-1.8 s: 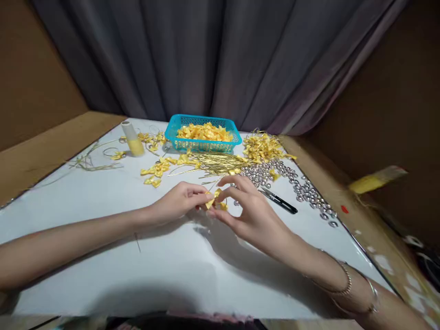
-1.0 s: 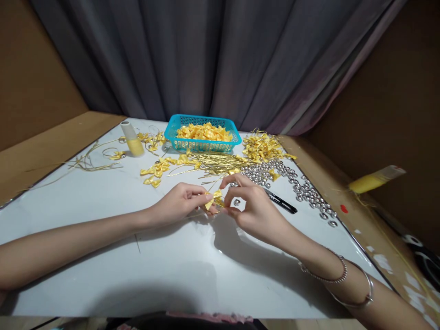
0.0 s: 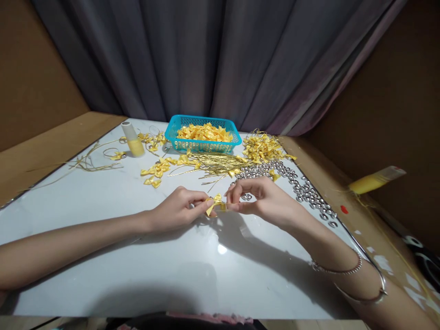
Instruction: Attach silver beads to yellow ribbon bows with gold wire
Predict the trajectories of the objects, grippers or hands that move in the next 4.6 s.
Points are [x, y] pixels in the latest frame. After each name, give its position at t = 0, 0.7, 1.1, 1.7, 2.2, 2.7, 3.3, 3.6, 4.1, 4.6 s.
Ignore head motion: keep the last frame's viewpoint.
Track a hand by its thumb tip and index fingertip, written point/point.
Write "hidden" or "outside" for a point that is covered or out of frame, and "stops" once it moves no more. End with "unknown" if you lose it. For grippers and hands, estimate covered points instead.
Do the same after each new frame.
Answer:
yellow ribbon bow with gold loop and silver bead: [212, 206] [211, 204] [212, 210] [211, 208] [209, 211] [208, 212] [208, 212] [211, 215] [213, 223] [212, 215]
needle with yellow thread: [225, 204] [250, 177] [258, 170] [255, 239] [217, 222] [217, 222] [216, 222] [222, 211] [223, 205] [219, 202]
left hand: [213, 203]/[214, 215] [214, 200]/[211, 213] [215, 211]/[210, 224] [214, 207]/[211, 220] [208, 207]/[209, 218] [205, 214]/[210, 220] [207, 214]/[208, 222] [209, 220]/[207, 231] [213, 222]/[207, 238] [215, 213]/[214, 226]
right hand: [231, 207]/[238, 208] [253, 178]/[254, 176] [255, 172]/[263, 165] [263, 244]/[271, 249] [218, 221]/[230, 239] [213, 225]/[221, 207] [216, 224]/[224, 236] [223, 208]/[225, 220] [229, 198]/[226, 212] [226, 204]/[219, 205]

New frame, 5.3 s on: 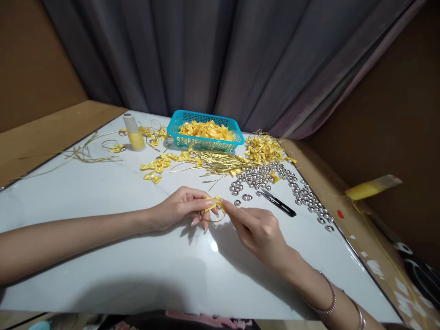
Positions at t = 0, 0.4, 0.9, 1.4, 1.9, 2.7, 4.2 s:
yellow ribbon bow with gold loop and silver bead: [213, 205] [213, 205] [213, 195] [214, 203] [214, 206] [214, 215] [215, 220]
needle with yellow thread: [221, 203] [222, 203] [218, 202] hidden hidden [224, 218] [223, 220]
left hand: [215, 202]/[218, 214] [215, 202]/[219, 215] [213, 194]/[211, 210] [214, 201]/[214, 215] [215, 205]/[212, 222] [216, 214]/[210, 229] [213, 219]/[215, 229]
right hand: [236, 213]/[217, 203] [230, 211]/[217, 203] [237, 217]/[214, 204] [236, 203]/[231, 197] [228, 213]/[227, 206] [229, 216]/[233, 232] [219, 223]/[226, 227]

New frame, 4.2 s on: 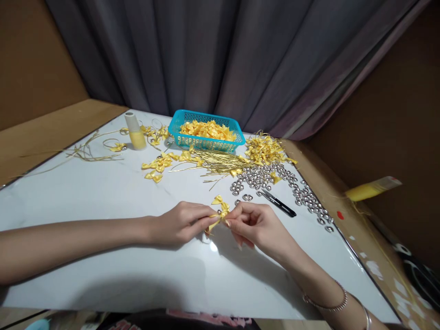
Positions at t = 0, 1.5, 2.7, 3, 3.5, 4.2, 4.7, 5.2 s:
yellow ribbon bow with gold loop and silver bead: [217, 220] [213, 199] [216, 206] [216, 206] [210, 193] [203, 180] stops
needle with yellow thread: [224, 220] [218, 211] [216, 219] [216, 219] [227, 223] [269, 240] [282, 243] [251, 218]
left hand: [214, 219]/[216, 229] [211, 198]/[211, 209] [213, 207]/[213, 218] [213, 207]/[214, 218] [210, 194]/[207, 205] [205, 178]/[203, 190] stops
right hand: [221, 222]/[227, 227] [222, 212]/[223, 203] [215, 215]/[216, 224] [214, 215]/[216, 226] [229, 222]/[234, 230] [320, 282]/[310, 292] [346, 294]/[346, 296] unknown

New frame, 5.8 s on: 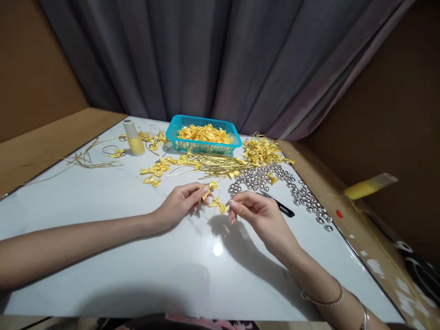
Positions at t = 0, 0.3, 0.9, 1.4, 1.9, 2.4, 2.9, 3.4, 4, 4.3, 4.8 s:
yellow ribbon bow with gold loop and silver bead: [209, 190] [206, 185] [199, 170] [213, 188] [219, 195] [220, 198] [220, 198] [219, 199] [219, 202] [219, 204] [220, 207]
needle with yellow thread: [226, 204] [202, 242] [201, 259] [216, 223] [225, 205] [226, 206] [226, 205] [226, 205] [225, 207] [225, 208] [227, 212]
left hand: [209, 189]/[209, 200] [207, 184]/[210, 193] [199, 169]/[201, 174] [213, 186]/[213, 198] [216, 193]/[217, 205] [217, 195]/[217, 207] [217, 195]/[217, 206] [213, 201]/[213, 207] [216, 202]/[214, 210] [217, 204]/[216, 212] [220, 206]/[210, 212]
right hand: [228, 202]/[230, 209] [202, 239]/[210, 248] [205, 267]/[206, 275] [221, 221]/[219, 230] [228, 206]/[224, 221] [230, 207]/[228, 222] [230, 207]/[228, 222] [229, 206]/[228, 219] [229, 208]/[229, 220] [228, 208]/[230, 221] [232, 213]/[232, 228]

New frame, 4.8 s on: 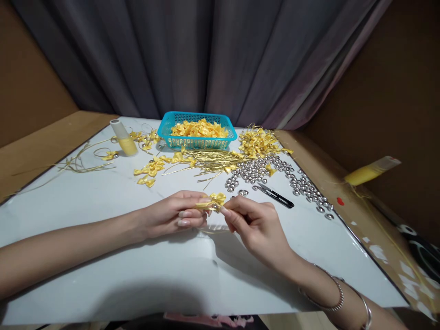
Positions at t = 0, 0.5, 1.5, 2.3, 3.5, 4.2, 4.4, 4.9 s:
yellow ribbon bow with gold loop and silver bead: [212, 204] [211, 209] [212, 209] [214, 206] [210, 203] [211, 221] stops
needle with yellow thread: [219, 208] [221, 213] [220, 211] [220, 211] [247, 181] [215, 205] [229, 191] [308, 163]
left hand: [212, 202]/[201, 210] [214, 206]/[206, 215] [216, 206]/[207, 218] [213, 204]/[206, 220] [208, 201]/[205, 216] [213, 218]/[204, 235] [213, 219]/[204, 234] [211, 222]/[198, 237]
right hand: [225, 208]/[225, 224] [231, 216]/[231, 233] [225, 215]/[228, 234] [222, 210]/[227, 228] [250, 184]/[250, 187] [218, 205]/[228, 228] [230, 191]/[239, 215] [315, 147]/[318, 174]

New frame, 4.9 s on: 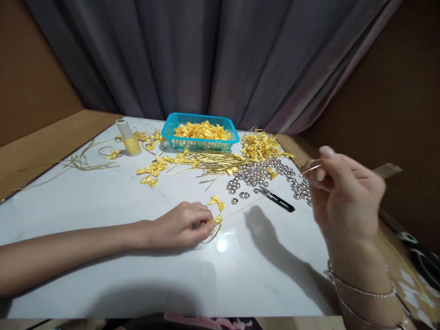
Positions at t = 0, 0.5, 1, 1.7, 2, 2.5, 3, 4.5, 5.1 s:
yellow ribbon bow with gold loop and silver bead: [217, 221] [217, 222] [219, 225] [218, 225] [217, 228] [219, 228] [221, 228] [223, 227] [226, 228]
needle with yellow thread: [311, 169] [388, 158] [277, 175] hidden hidden hidden hidden hidden hidden
left hand: [214, 224]/[201, 238] [213, 224]/[202, 234] [217, 226]/[206, 238] [216, 225]/[206, 238] [216, 224]/[208, 238] [218, 225]/[208, 240] [218, 238]/[205, 241] [223, 219]/[213, 235] [221, 227]/[215, 232]
right hand: [319, 153]/[321, 179] [397, 143]/[412, 172] [287, 166]/[278, 175] [221, 225]/[223, 230] [221, 226]/[225, 232] [222, 228]/[227, 231] [225, 233]/[232, 235] [229, 230]/[236, 231] [231, 231]/[238, 231]

